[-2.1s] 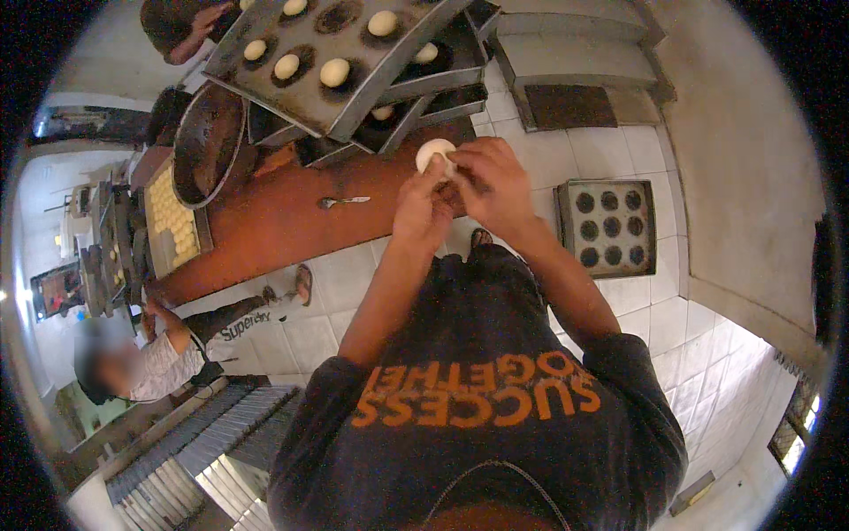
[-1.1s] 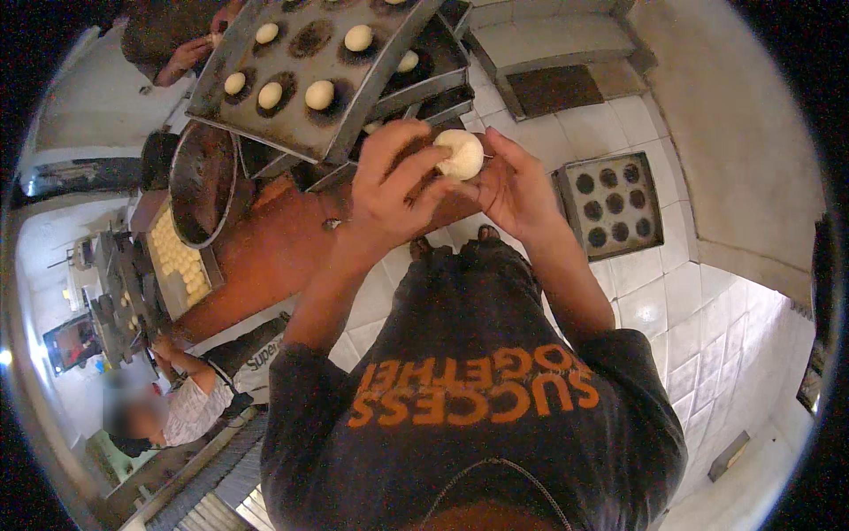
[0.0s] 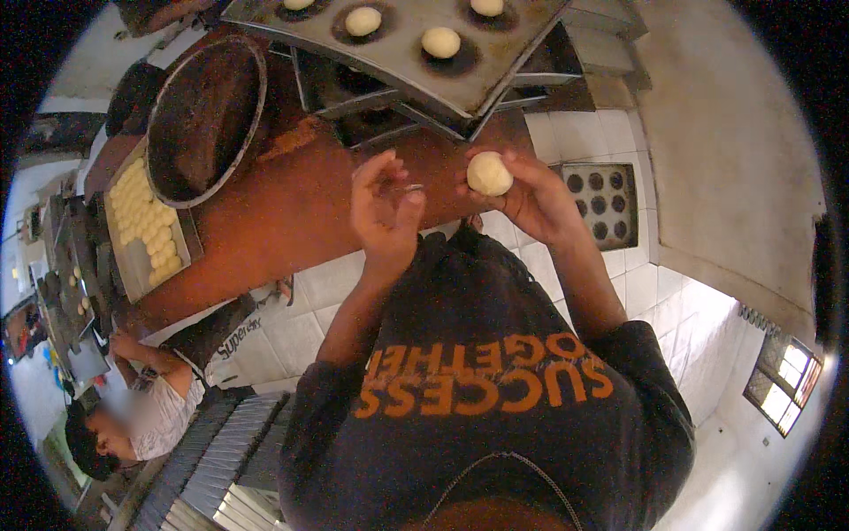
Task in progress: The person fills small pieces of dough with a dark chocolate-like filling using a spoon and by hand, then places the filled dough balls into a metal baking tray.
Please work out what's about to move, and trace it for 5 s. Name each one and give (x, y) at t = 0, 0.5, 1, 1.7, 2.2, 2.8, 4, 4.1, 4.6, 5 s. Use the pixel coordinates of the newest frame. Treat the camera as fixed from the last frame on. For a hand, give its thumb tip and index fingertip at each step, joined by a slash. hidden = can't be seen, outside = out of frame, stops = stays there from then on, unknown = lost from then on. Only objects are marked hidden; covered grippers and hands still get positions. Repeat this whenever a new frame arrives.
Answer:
pale dough ball: (490, 174) outside outside outside hidden hidden hidden hidden hidden hidden
metal baking tray with nine dark circles: (597, 204) (597, 204) (597, 204) (597, 204) (598, 204) (666, 207) outside outside stops
small metal spoon: (413, 187) (413, 187) (413, 187) (413, 187) (413, 187) (413, 187) (413, 187) (413, 187) (413, 187) (334, 188)
left hand: (418, 190)/(390, 157) (322, 213)/(313, 203) (331, 247)/(327, 242) (561, 211)/(560, 203) (515, 222)/(505, 222) (474, 230)/(468, 227) (334, 327)/(337, 322) (331, 325)/(335, 320) (266, 278)/(266, 275) (189, 217)/(177, 214)
right hand: (514, 150)/(478, 155) outside outside (606, 223)/(604, 225) (624, 214)/(627, 213) (665, 236)/(677, 219) (449, 73)/(441, 56) (435, 125)/(432, 96) (387, 194)/(386, 179) (337, 197)/(339, 186)

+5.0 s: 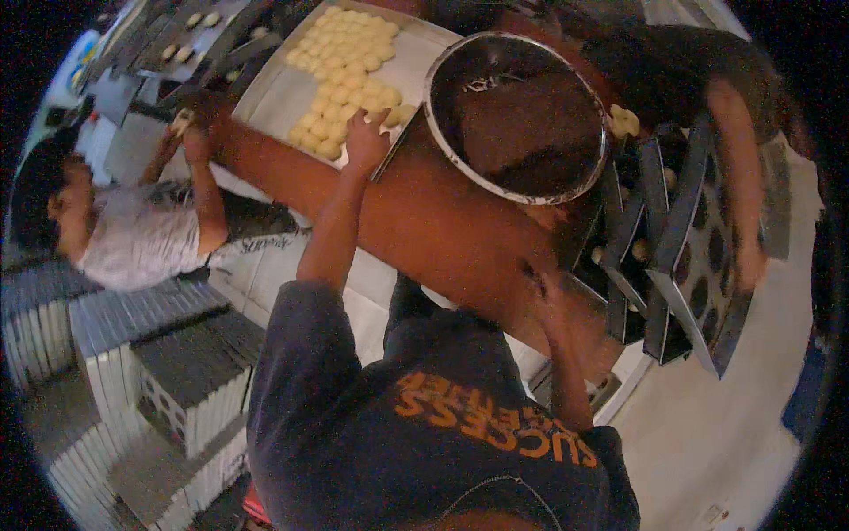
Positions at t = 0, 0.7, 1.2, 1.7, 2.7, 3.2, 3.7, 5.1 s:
small metal spoon: (535, 277) (493, 116) (514, 166) (514, 247) (625, 400) stops
pale dough ball: hidden (400, 220) (413, 236) (490, 229) (599, 350) (582, 353) (542, 316) (559, 317)
left hand: (387, 133)/(379, 114) (393, 219)/(394, 189) (414, 241)/(414, 232) (482, 217)/(493, 218) (585, 345)/(598, 344) (593, 357)/(590, 339) (560, 315)/(560, 312) (570, 320)/(571, 315)
right hand: (534, 288)/(535, 277) (501, 130)/(498, 113) (518, 173)/(513, 161) (511, 267)/(514, 239) (594, 363)/(601, 354) (584, 368)/(595, 362) (551, 338)/(563, 334) (557, 338)/(571, 335)

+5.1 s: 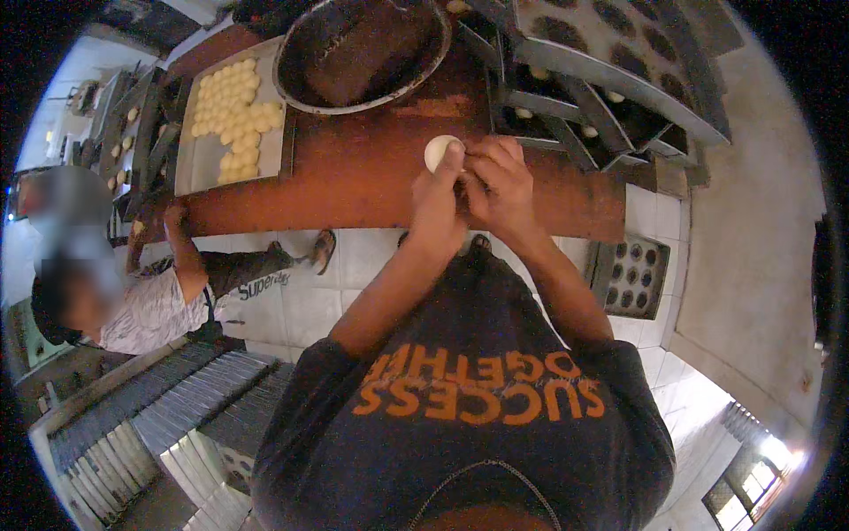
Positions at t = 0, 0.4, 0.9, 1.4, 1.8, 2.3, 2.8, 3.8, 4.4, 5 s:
pale dough ball: (442, 153) (458, 156) (453, 158) (475, 157) (494, 166) (600, 214) (626, 214) (616, 80) (540, 22) (577, 42)
left hand: (452, 148)/(465, 148) (462, 160)/(469, 151) (459, 160)/(475, 153) (472, 164)/(484, 159) (501, 180)/(492, 160) (575, 222)/(595, 213) (608, 219)/(621, 212) (415, 157)/(413, 144) (308, 157)/(312, 150) (285, 139)/(276, 129)
right hand: (461, 176)/(463, 159) (477, 178)/(479, 161) (472, 184)/(475, 162) (492, 184)/(497, 169) (528, 197)/(536, 179) (602, 201)/(589, 191) (637, 204)/(612, 195) (615, 87)/(605, 56) (560, 22)/(548, 7) (618, 50)/(631, 35)

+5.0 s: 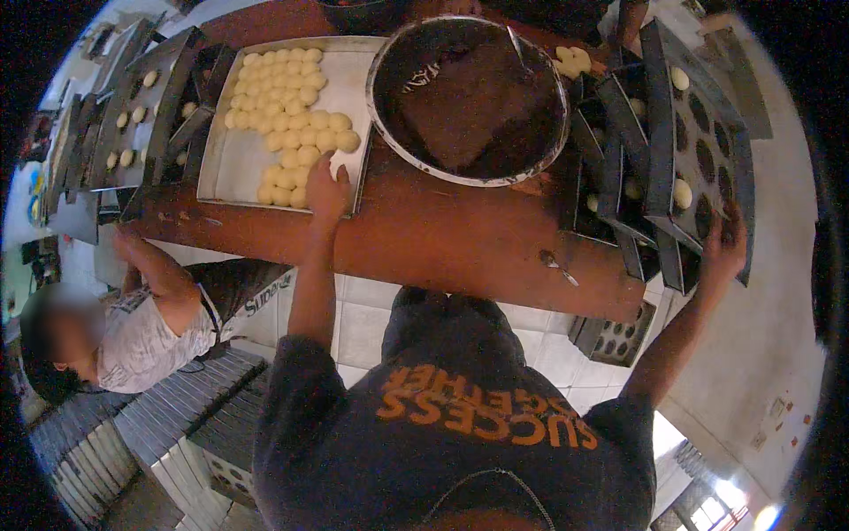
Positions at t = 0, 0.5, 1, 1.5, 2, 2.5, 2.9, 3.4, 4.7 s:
small metal spoon: (558, 267) (556, 266) (552, 254) (482, 130) (463, 112) (476, 132) (548, 222) hidden hidden
pale dough ball: hidden (315, 175) (456, 272) (424, 255) (404, 278) (399, 272) (525, 230) (517, 225) (545, 242)
left hand: (348, 167)/(338, 150) (301, 172)/(313, 160) (449, 276)/(443, 262) (431, 260)/(427, 254) (400, 274)/(404, 270) (394, 270)/(399, 258) (510, 223)/(521, 218) (505, 220)/(512, 212) (555, 247)/(545, 230)
right hand: (713, 222)/(726, 210) (562, 282)/(565, 269) (560, 263)/(557, 249) (489, 138)/(479, 125) (465, 116)/(457, 107) (482, 134)/(476, 126) (561, 238)/(558, 220) (554, 275)/(555, 264) (556, 259)/(560, 246)

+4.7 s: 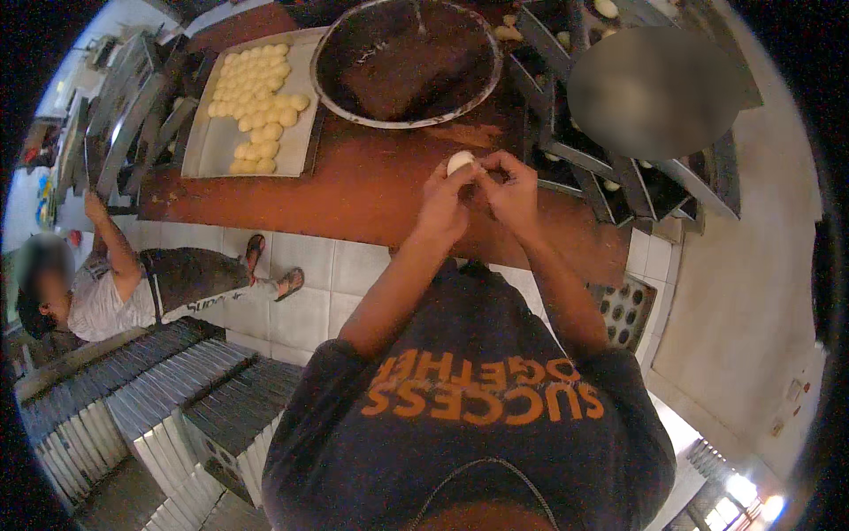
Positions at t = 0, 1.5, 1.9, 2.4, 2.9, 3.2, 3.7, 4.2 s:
pale dough ball: (460, 163) (536, 225) (570, 230) (522, 200) (492, 197) (501, 185) (544, 189) (565, 194)
left hand: (471, 166)/(464, 155) (546, 225)/(547, 220) (573, 229)/(576, 228) (526, 196)/(537, 200) (502, 199)/(508, 197) (508, 188)/(521, 187) (542, 195)/(546, 188) (573, 201)/(574, 194)
right hand: (474, 179)/(476, 165) (548, 237)/(551, 224) (578, 244)/(585, 235) (534, 224)/(543, 212) (504, 212)/(513, 202) (514, 210)/(523, 196) (552, 213)/(560, 200) (573, 225)/(585, 209)

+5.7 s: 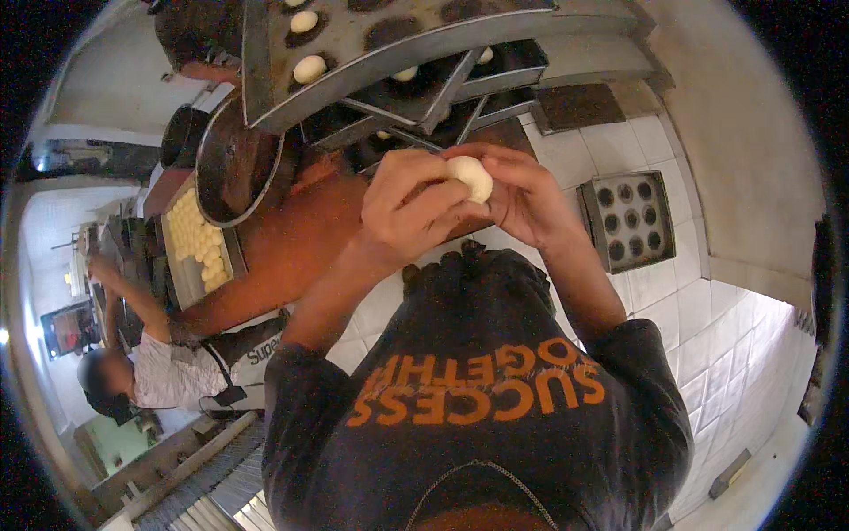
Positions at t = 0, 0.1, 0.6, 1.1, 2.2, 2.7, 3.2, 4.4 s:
small metal spoon: (378, 221) (378, 221) (378, 221) (378, 221) (378, 221) (378, 221) (378, 221) (364, 207)
pale dough ball: (468, 179) (463, 183) (442, 189) (361, 203) (360, 45) (360, 56) (238, 126) (238, 126)
left hand: (461, 196)/(463, 186) (464, 196)/(461, 181) (456, 206)/(439, 188) (384, 209)/(376, 191) (317, 260)/(316, 251) (312, 277)/(314, 272) (234, 262)/(230, 261) (296, 271)/(288, 261)
right hand: (488, 154)/(454, 155) (483, 157)/(450, 158) (478, 161)/(442, 162) (426, 184)/(394, 181) (406, 17)/outside (416, 31)/(406, 28) (342, 230)/(346, 216) (377, 208)/(370, 199)

